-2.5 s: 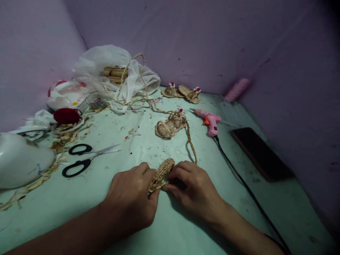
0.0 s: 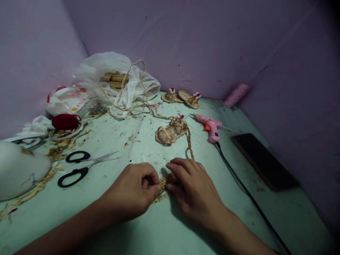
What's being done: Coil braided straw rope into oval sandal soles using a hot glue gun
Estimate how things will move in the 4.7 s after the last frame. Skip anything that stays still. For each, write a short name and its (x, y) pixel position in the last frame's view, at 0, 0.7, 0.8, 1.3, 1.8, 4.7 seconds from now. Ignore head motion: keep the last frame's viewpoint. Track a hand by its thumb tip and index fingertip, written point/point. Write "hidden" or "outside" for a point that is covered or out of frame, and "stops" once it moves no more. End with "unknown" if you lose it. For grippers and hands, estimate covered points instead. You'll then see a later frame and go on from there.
coiled oval straw sole with braided rope tail: (164, 186) (165, 182) (165, 184) (165, 183) (167, 180) (165, 174)
pink hot glue gun: (210, 125) (210, 125) (210, 125) (210, 125) (210, 125) (212, 193)
left hand: (159, 184)/(156, 188) (165, 179)/(156, 185) (165, 180)/(159, 186) (162, 180)/(159, 183) (161, 178)/(159, 185) (155, 178)/(157, 185)
right hand: (171, 182)/(165, 171) (177, 176)/(175, 161) (174, 178)/(171, 166) (179, 180)/(169, 181) (178, 182)/(168, 181) (215, 213)/(206, 202)

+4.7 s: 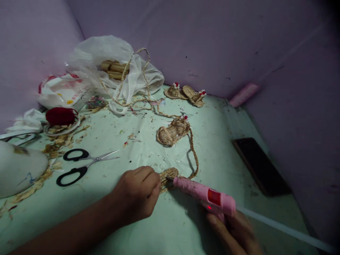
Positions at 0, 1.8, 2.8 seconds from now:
coiled oval straw sole with braided rope tail: (165, 178) (163, 177) (156, 173)
pink hot glue gun: (210, 198) hidden (215, 140)
left hand: (155, 182)/(156, 188) (153, 175)/(155, 176) (137, 150)/(134, 149)

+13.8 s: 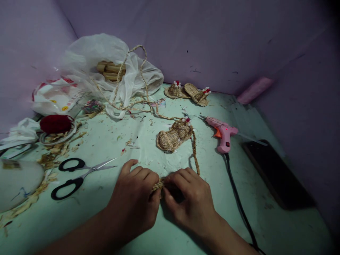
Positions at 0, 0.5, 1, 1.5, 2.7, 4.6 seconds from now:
coiled oval straw sole with braided rope tail: (158, 186) (159, 185) (158, 186) (159, 188) (160, 187) (153, 190)
left hand: (155, 188)/(155, 193) (157, 186)/(156, 192) (155, 191)/(157, 189) (154, 192)/(153, 193) (155, 191)/(157, 187) (150, 186)/(152, 178)

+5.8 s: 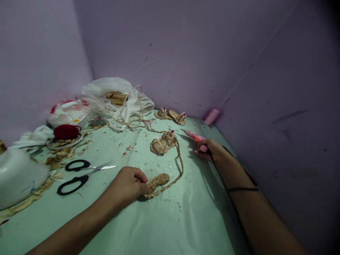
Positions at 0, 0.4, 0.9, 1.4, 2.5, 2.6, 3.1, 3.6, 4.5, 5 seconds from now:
coiled oval straw sole with braided rope tail: (156, 183) (154, 174) (154, 175) (155, 175) (155, 174) (155, 174) (154, 173) (154, 173) (153, 173) (152, 175)
pink hot glue gun: (203, 150) (213, 162) (189, 186) (186, 187) (193, 181) (194, 181) (197, 178) (195, 180) (199, 176) (203, 170)
left hand: (150, 189)/(148, 186) (148, 178)/(147, 175) stops

